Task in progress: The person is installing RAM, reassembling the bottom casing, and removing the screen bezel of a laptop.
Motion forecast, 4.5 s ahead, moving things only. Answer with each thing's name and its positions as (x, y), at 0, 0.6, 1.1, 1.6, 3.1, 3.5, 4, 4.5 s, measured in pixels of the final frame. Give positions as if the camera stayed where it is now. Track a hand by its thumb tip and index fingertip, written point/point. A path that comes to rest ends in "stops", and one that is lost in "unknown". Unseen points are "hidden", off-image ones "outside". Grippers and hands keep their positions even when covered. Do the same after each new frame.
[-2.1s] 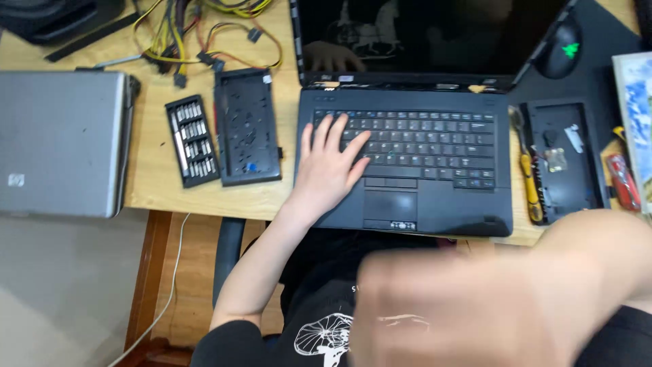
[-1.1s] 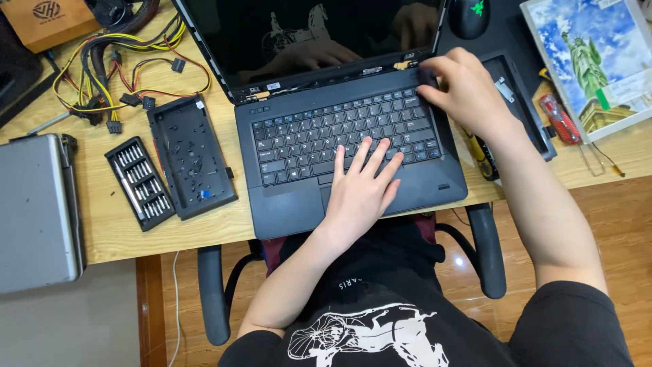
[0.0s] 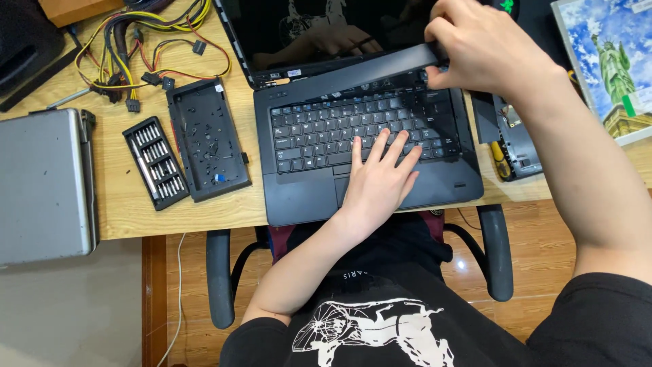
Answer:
black U-shaped keyboard trim bezel: (351, 74) (344, 35) (331, 197) (331, 191) (333, 185) (359, 174) (392, 174) (410, 194)
left hand: (414, 176)/(416, 150) (318, 167)/(309, 146) (318, 209)/(301, 147) (290, 190)/(300, 169) (316, 194)/(306, 164) (263, 180)/(267, 156) (247, 170)/(252, 154) (280, 172)/(284, 155)
right hand: (430, 68)/(438, 42) (448, 47)/(449, 15) (449, 154)/(454, 149) (402, 196)/(396, 191) (405, 190)/(387, 182) (429, 178)/(419, 167) (475, 167)/(512, 143) (543, 168)/(535, 171)

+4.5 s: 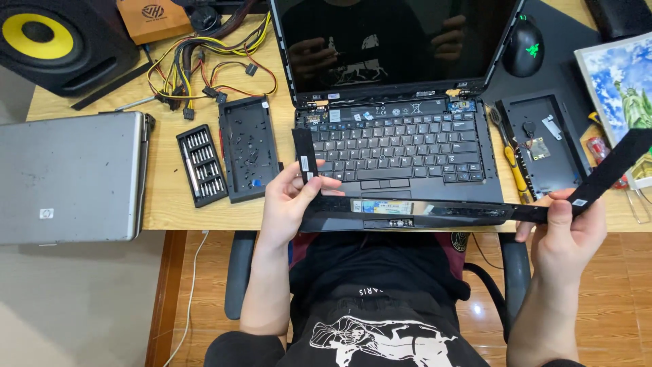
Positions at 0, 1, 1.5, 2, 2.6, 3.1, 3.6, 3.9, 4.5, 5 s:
black U-shaped keyboard trim bezel: (433, 209) (437, 202) (439, 205) (417, 188) (422, 188) outside outside (643, 142) (599, 115) (599, 115)
left hand: (316, 176)/(321, 162) (335, 193)/(316, 147) (335, 201)/(316, 145) (318, 182)/(302, 154) (313, 172)/(285, 144) (347, 183)/(349, 161) (352, 197)/(352, 177) (346, 199)/(349, 182) stops
right hand: (561, 201)/(554, 205) (567, 198)/(558, 204) (572, 202)/(561, 206) (522, 202)/(526, 201) (559, 213)/(566, 208) outside (545, 179)/(545, 172) (411, 193)/(408, 172) (441, 149)/(447, 126) (456, 144)/(453, 129)

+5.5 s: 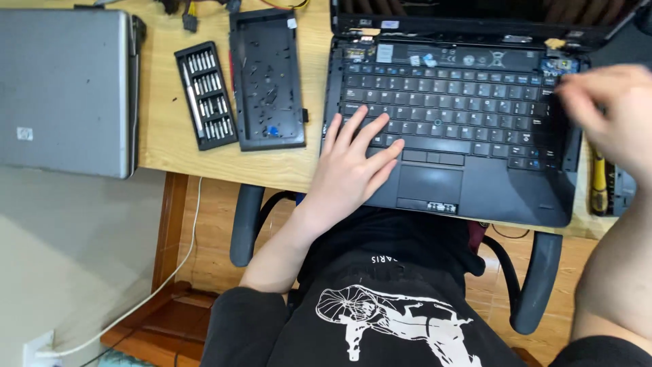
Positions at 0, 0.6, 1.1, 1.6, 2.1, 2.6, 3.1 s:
left hand: (393, 165)/(399, 145) (395, 166)/(400, 142) (394, 164)/(398, 129) stops
right hand: (573, 90)/(574, 90) (549, 93)/(558, 69) (533, 103)/(545, 75) (458, 108)/(477, 59) (398, 104)/(405, 61) (380, 99)/(397, 54) (416, 91)/(434, 54)

